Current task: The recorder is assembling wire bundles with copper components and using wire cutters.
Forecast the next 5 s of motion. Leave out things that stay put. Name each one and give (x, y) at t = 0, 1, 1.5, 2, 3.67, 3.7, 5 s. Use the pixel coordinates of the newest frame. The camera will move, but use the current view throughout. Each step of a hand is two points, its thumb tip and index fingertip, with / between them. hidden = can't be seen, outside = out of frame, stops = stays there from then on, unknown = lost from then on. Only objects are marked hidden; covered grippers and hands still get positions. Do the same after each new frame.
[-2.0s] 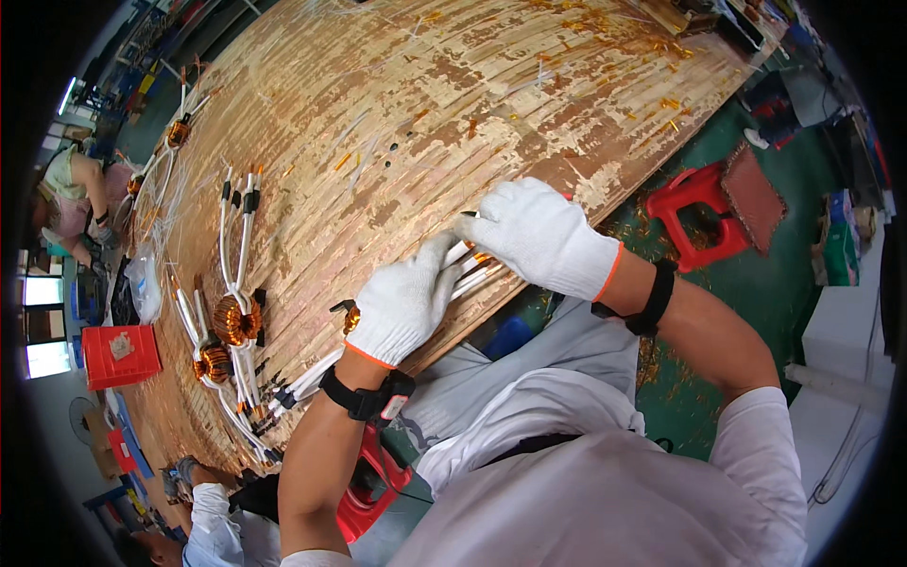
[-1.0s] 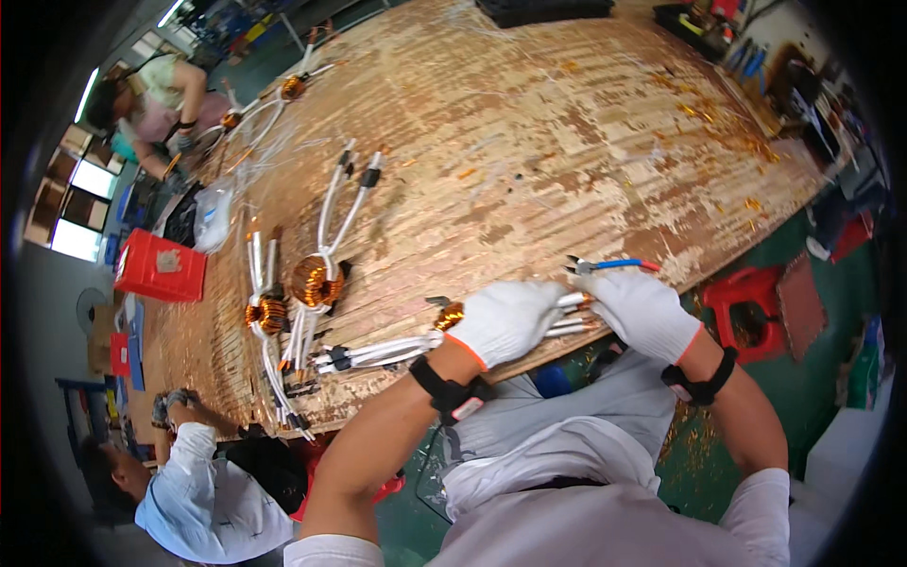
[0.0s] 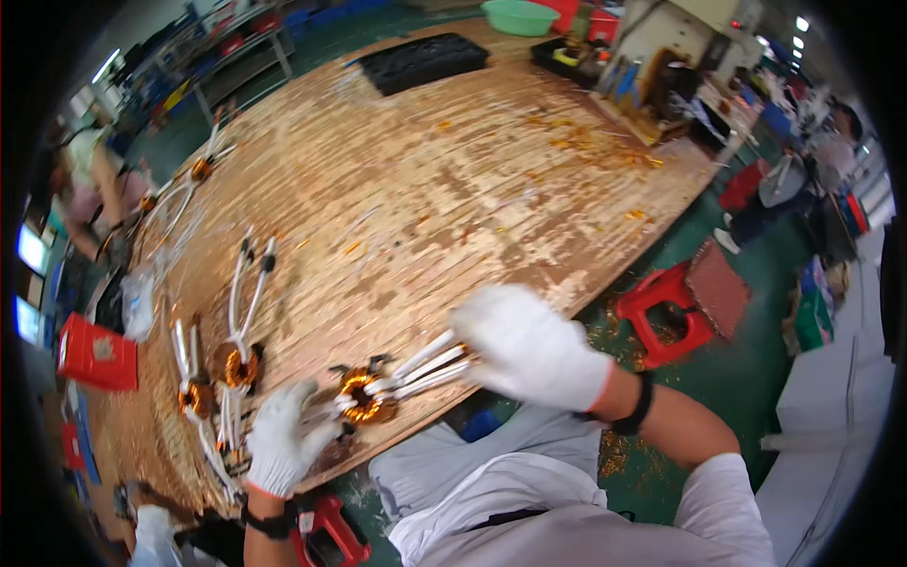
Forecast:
blue-handled wire cutters: (489, 323) (488, 322) (488, 322) (485, 326) (524, 364) (523, 364) (531, 315)
copper coil with white sleeved leads: (363, 395) (589, 217) (608, 149) stops
copper coil with white sleeved leads: (237, 366) (238, 359) (232, 363) (329, 429) (482, 361) (481, 361) (453, 326)
left hand: (326, 431)/(306, 391) (231, 388)/(205, 353) (235, 388)/(214, 355) (342, 449)/(319, 402) (493, 364)/(492, 374) (493, 365)/(491, 374) (486, 335)/(468, 328)
right hand: (470, 373)/(457, 328) (612, 244)/(618, 233) (619, 194)/(629, 173) (502, 344)/(502, 315) (517, 384)/(513, 345) (517, 384)/(513, 345) (515, 328)/(522, 296)

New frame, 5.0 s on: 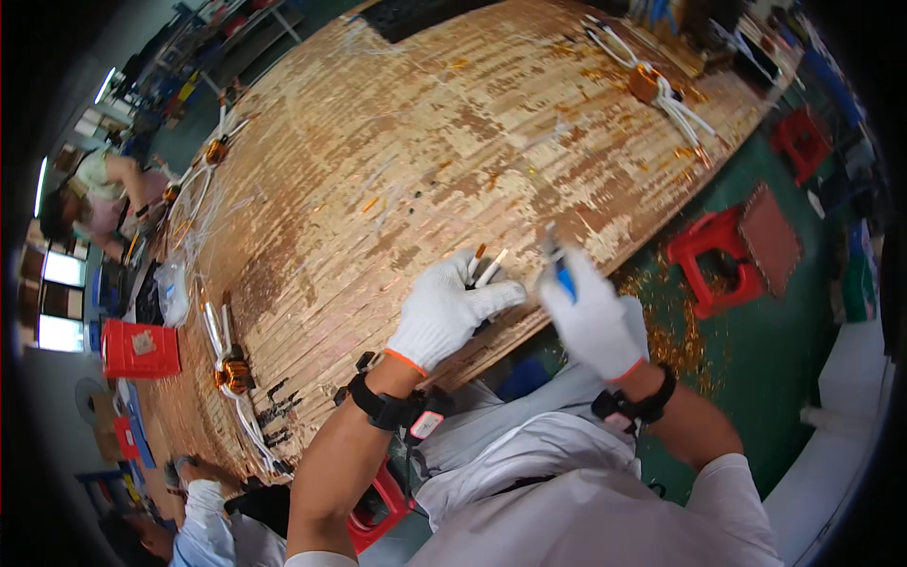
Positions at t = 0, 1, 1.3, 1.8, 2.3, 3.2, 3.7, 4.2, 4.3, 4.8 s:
blue-handled wire cutters: (561, 269) (558, 219) (598, 222) (572, 223) (575, 225) (561, 225) stops
copper coil with white sleeved leads: (475, 283) (362, 383) (399, 377) (383, 385) (387, 386) (412, 360) stops
left hand: (511, 293)/(493, 284) (464, 297)/(461, 313) (489, 301)/(490, 296) (463, 278)/(454, 284) (483, 301)/(477, 297) (435, 289)/(456, 302) (424, 282)/(451, 295) (421, 273)/(449, 281) stops
right hand: (545, 284)/(554, 246) (562, 234)/(563, 202) (592, 235)/(591, 212) (586, 234)/(585, 203) (582, 239)/(580, 213) (565, 242)/(567, 210) stops

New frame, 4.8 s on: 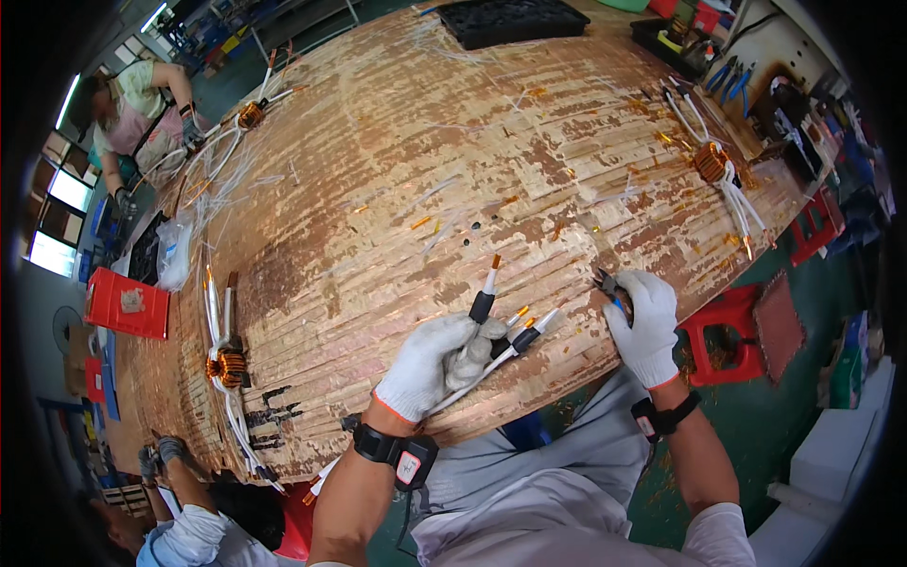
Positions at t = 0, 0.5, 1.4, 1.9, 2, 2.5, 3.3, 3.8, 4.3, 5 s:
copper coil with white sleeved leads: (439, 405) (442, 404) (457, 393) (386, 411) (386, 407) (401, 409) (420, 389) stops
left hand: (470, 321)/(498, 328) (468, 316)/(494, 323) (501, 329)/(494, 320) (509, 266)/(525, 287) (510, 266)/(525, 286) (537, 307)/(540, 298) (424, 277)/(441, 287) (390, 266)/(426, 263) (448, 307)/(459, 316) (414, 295)/(429, 301)
right hand: (613, 308)/(624, 277) (614, 306)/(625, 274) (615, 305)/(626, 275) (625, 306)/(633, 275) (625, 305)/(632, 274) (633, 308)/(640, 279) (624, 305)/(631, 276) (624, 307)/(632, 278) (614, 305)/(624, 276) (612, 307)/(622, 278)

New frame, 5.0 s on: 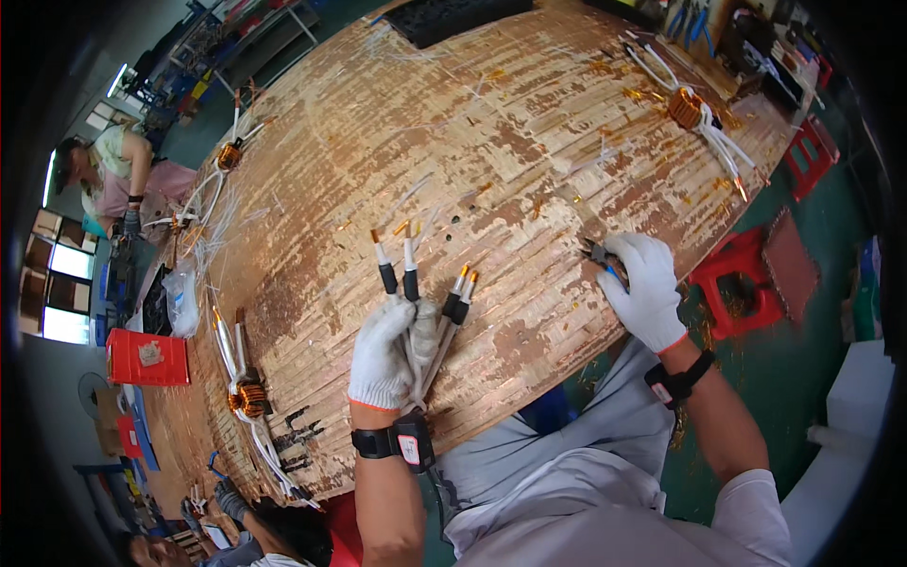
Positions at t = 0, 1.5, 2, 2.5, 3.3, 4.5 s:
left hand: (403, 300)/(420, 303) (405, 290)/(428, 295) (426, 301)/(430, 301) (423, 300)/(425, 304) (432, 301)/(436, 310) (436, 304)/(446, 307)
right hand: (607, 277)/(612, 246) (612, 274)/(616, 241) (612, 275)/(617, 243) (596, 278)/(591, 246) (446, 290)/(439, 288) (442, 307)/(439, 302)

